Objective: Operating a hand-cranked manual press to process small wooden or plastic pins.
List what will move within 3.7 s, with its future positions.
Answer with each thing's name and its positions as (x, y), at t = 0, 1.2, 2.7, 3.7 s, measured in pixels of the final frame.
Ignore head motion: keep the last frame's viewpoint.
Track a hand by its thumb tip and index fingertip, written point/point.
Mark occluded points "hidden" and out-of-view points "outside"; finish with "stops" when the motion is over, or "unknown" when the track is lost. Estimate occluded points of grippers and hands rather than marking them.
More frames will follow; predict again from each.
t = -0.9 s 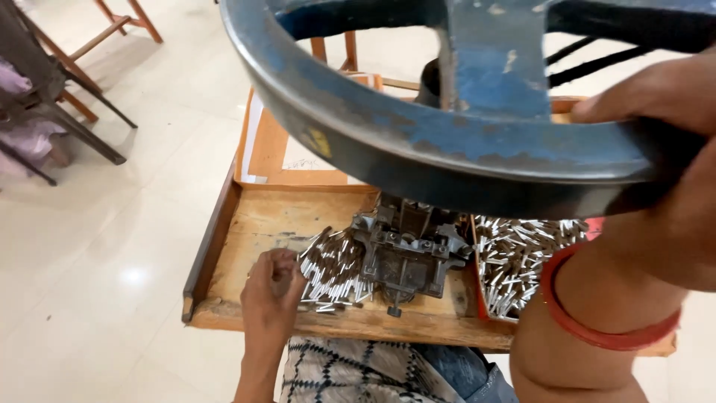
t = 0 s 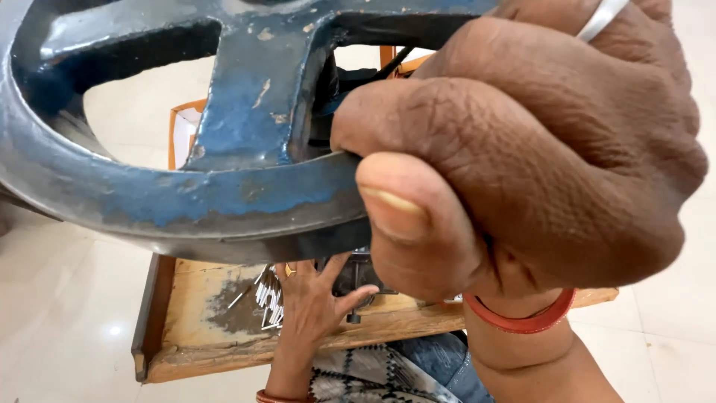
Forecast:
blue metal press flywheel: (263, 78) (275, 49) (273, 58) (311, 63)
left hand: (375, 285)/(346, 245) (372, 268)/(369, 262) (368, 289)/(351, 250) (237, 273)/(235, 275)
right hand: (439, 170)/(380, 113) (332, 126)/(339, 109) (480, 165)/(413, 123) (396, 147)/(429, 94)

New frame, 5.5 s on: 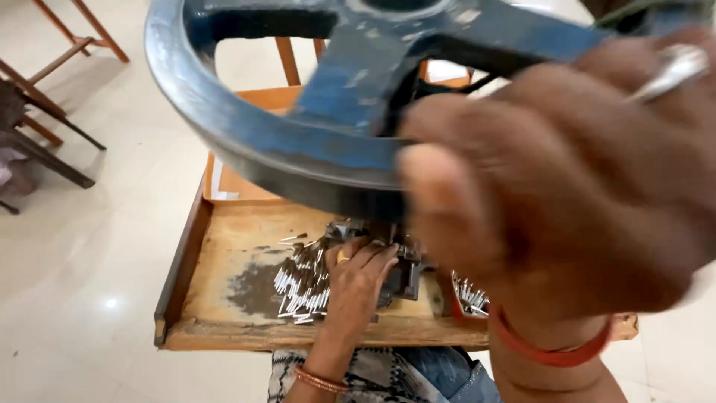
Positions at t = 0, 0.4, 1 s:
blue metal press flywheel: (358, 67) (408, 79) (396, 69)
left hand: (392, 262)/(392, 247) (374, 262)/(353, 282) (286, 255)/(281, 251)
right hand: (472, 150)/(446, 128) (584, 137)/(543, 122) (566, 156)/(507, 120)

